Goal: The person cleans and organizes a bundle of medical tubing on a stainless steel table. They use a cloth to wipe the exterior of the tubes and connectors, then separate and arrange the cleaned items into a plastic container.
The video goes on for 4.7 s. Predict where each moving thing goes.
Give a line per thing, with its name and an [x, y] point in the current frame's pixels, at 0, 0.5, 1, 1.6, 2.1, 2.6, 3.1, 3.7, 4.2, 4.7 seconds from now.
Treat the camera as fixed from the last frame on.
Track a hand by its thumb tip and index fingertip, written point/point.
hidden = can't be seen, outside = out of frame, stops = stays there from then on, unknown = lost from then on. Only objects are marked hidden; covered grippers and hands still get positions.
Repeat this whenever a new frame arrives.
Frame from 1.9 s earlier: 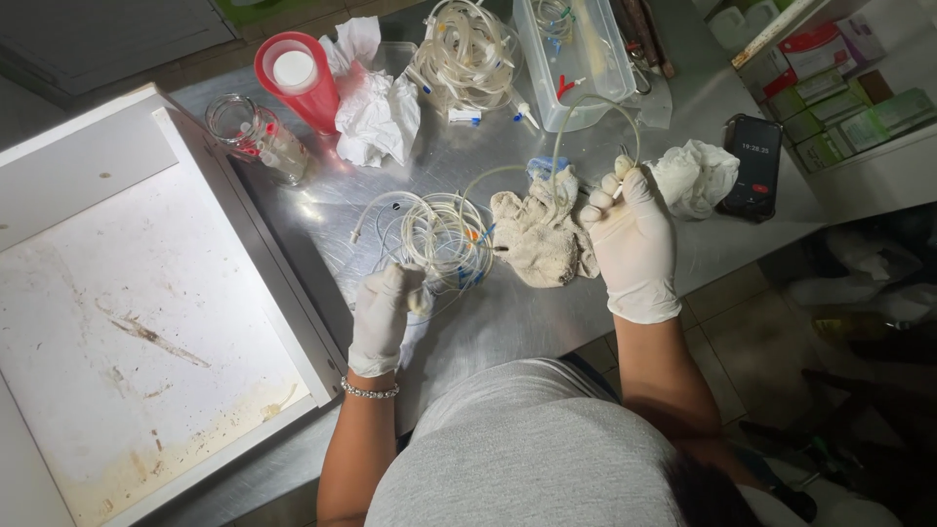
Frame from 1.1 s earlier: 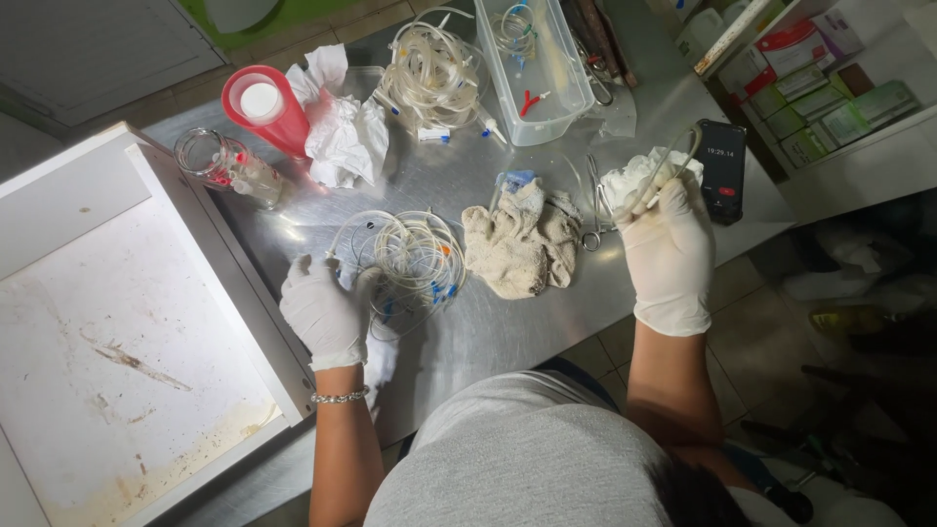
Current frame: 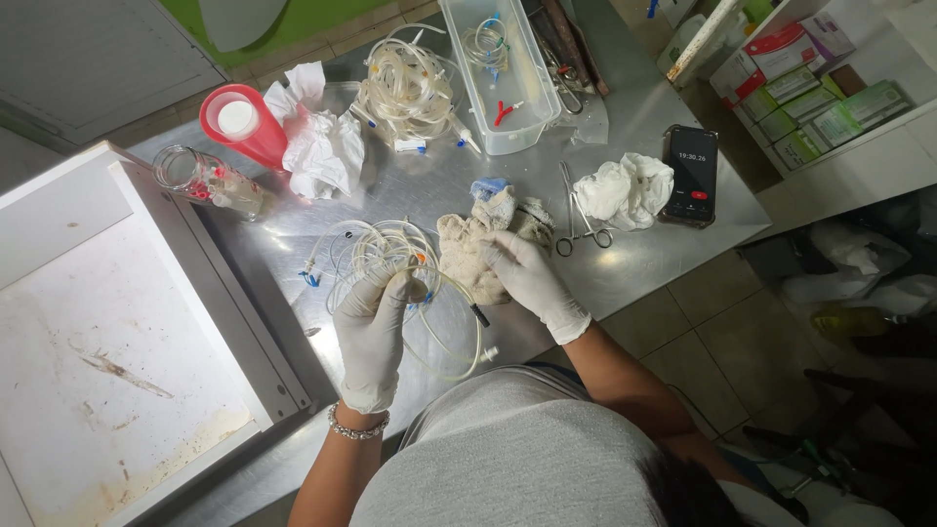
clear tube with black tip: [447, 315] [440, 258] [427, 270] [423, 253] [448, 258] [434, 249] [455, 251] [465, 250] [384, 244] [451, 236]
left hand: [407, 278]/[409, 263] [425, 263]/[434, 251] [400, 269]/[408, 268] [410, 252]/[418, 251] [454, 265]/[458, 266] [430, 261]/[435, 253] [463, 267]/[443, 219] [479, 264]/[474, 248] [312, 196]/[320, 192] [458, 279]/[464, 269]
right hand: [475, 245]/[469, 247] [462, 252]/[460, 239] [495, 192]/[495, 187] [522, 190]/[516, 184] [464, 250]/[465, 250] [520, 206]/[509, 201] [469, 243]/[469, 245] [468, 261]/[458, 261] [471, 249]/[465, 254] [488, 234]/[486, 232]

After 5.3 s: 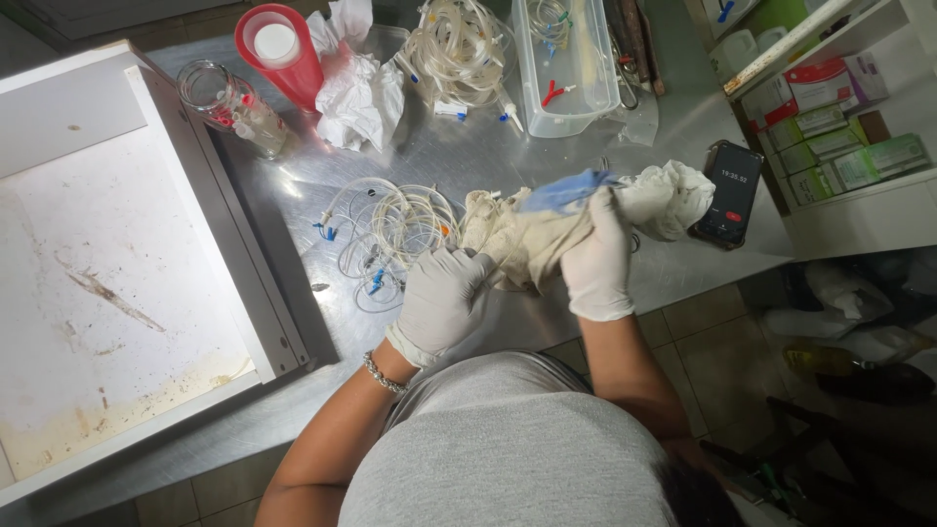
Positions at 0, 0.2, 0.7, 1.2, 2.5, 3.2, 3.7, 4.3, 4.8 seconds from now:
clear tube with black tip: [486, 242] [487, 218] [491, 215] [493, 241] [489, 244] [378, 177] [204, 146] [440, 106] [506, 157]
beige cloth with blue patch: [530, 227] [519, 234] [518, 233] [515, 228] [519, 227] [518, 231] [513, 233] [516, 245] [523, 235]
left hand: [499, 274]/[484, 281] [490, 246]/[480, 255] [490, 246]/[483, 238] [501, 231]/[499, 227] [493, 222]/[501, 225] [225, 47]/[261, 68] unknown
right hand: [602, 181]/[589, 177] [554, 207]/[549, 205] [519, 229]/[515, 233] [504, 233]/[500, 241] [498, 240]/[492, 235] [497, 261]/[491, 267] [489, 265]/[493, 275] [524, 233]/[523, 243] [525, 243]/[524, 233]

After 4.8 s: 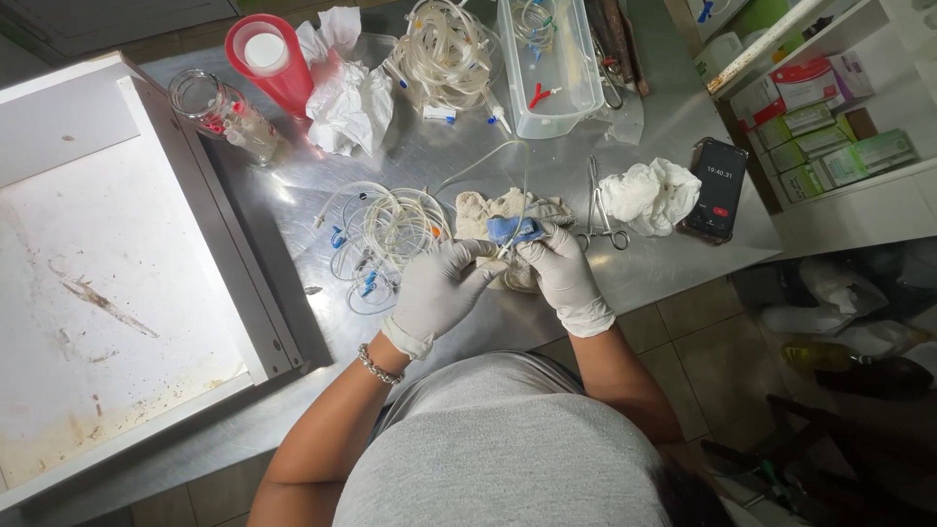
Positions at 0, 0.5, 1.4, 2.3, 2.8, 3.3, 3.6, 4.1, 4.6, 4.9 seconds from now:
clear tube with black tip: [490, 154] [495, 150] [510, 157] [473, 256] [466, 240] [502, 179] [479, 250] [484, 178] [496, 244] [481, 245]
left hand: [498, 269]/[493, 258] [485, 258]/[477, 265] [473, 263]/[477, 266] [483, 262]/[482, 263] [462, 243]/[467, 244] [453, 257]/[466, 224] [429, 215]/[445, 194] [402, 177]/[419, 149] [439, 236]/[436, 192] [447, 245]/[404, 179]
right hand: [512, 239]/[510, 229] [495, 239]/[496, 234] [489, 257]/[492, 247] [484, 256]/[489, 245] [492, 263]/[497, 231] [520, 230]/[508, 236] [492, 308]/[500, 321] [476, 288]/[474, 225] [563, 146]/[533, 140] [535, 216]/[518, 225]

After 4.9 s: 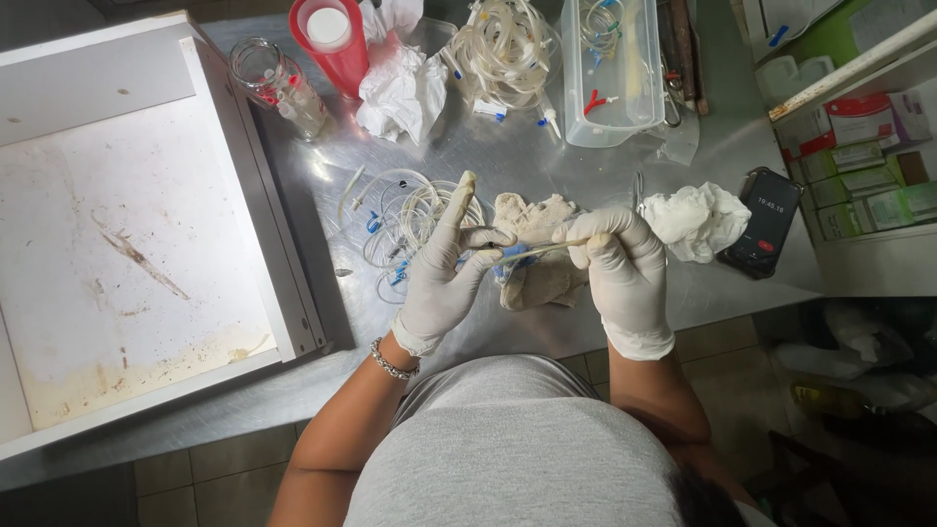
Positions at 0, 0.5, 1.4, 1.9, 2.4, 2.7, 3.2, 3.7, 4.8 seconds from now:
clear tube with black tip: [534, 249] [499, 248] [484, 234] [487, 234] [494, 241] [492, 241] [493, 243] [494, 238] [502, 226]
left hand: [500, 244]/[466, 172] [508, 263]/[504, 235] [521, 269]/[498, 200] [520, 267]/[497, 200] [528, 277]/[513, 254] [537, 282]/[528, 264] [528, 260]/[520, 245] [529, 268]/[526, 247] [503, 240]/[511, 228]
right hand: [597, 227]/[574, 233] [605, 227]/[586, 226] [536, 249]/[536, 248] [530, 253]/[530, 250] [532, 261]/[533, 252] [537, 258]/[542, 250] [537, 264]/[537, 262] [531, 259]/[533, 250] [537, 254]/[537, 248]

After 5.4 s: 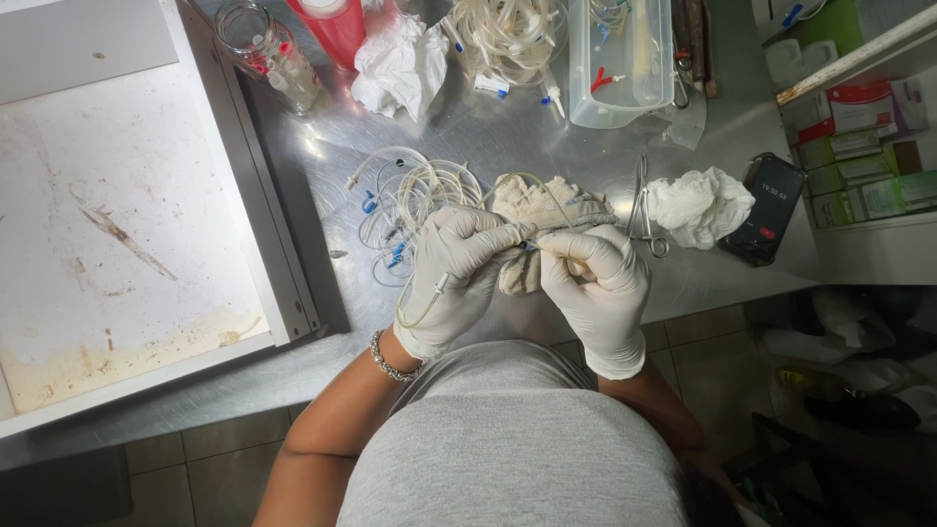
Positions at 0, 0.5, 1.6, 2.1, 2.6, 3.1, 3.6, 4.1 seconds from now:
clear tube with black tip: [498, 217] [500, 219] [498, 223] [499, 224] [533, 217] [613, 134] [586, 201] [569, 193]
left hand: [527, 245]/[532, 232] [526, 249]/[519, 230] [521, 257]/[516, 241] [530, 254]/[524, 241] [528, 253]/[501, 189] [436, 289]/[493, 291] [563, 311]/[550, 230] [581, 280]/[555, 234]
right hand: [548, 246]/[550, 241] [543, 254]/[546, 255] [548, 251]/[543, 251] [539, 250]/[534, 252] [556, 225]/[552, 225] [700, 178]/[689, 173] [685, 219]/[672, 206] [683, 236]/[673, 238]

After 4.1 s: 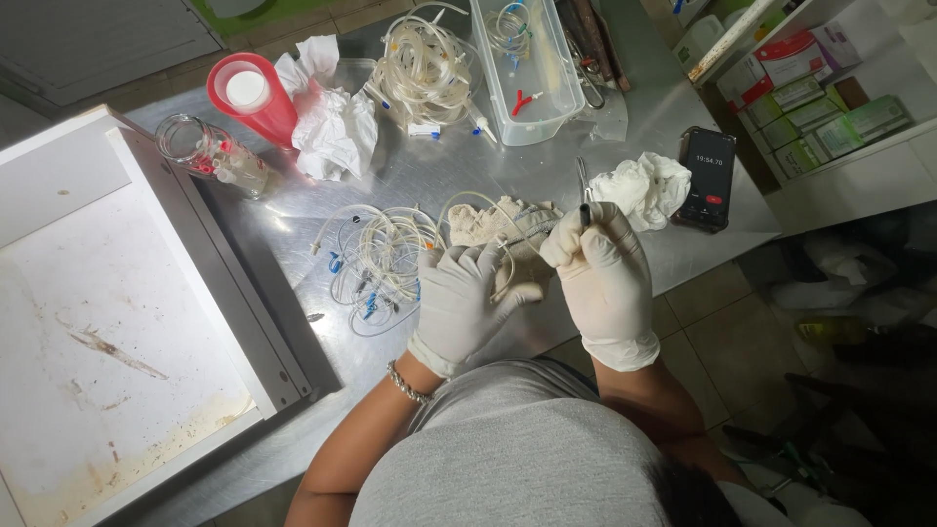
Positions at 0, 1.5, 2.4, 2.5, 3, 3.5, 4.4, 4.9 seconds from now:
clear tube with black tip: [490, 212] [439, 320] [430, 252] [427, 253] [431, 239] [439, 216] [413, 178] [471, 222]
left hand: [529, 287]/[497, 251] [503, 374]/[517, 380] [433, 226]/[456, 199] [441, 229]/[456, 196] [422, 223]/[423, 188] [426, 238]/[422, 189] [354, 208]/[369, 185] [445, 250]/[454, 245]
right hand: [591, 228]/[584, 231] [441, 290]/[434, 279] [486, 198]/[474, 190] [484, 196]/[471, 188] [485, 199]/[482, 184] [468, 228]/[455, 221] [481, 219]/[473, 209] [489, 207]/[493, 172]

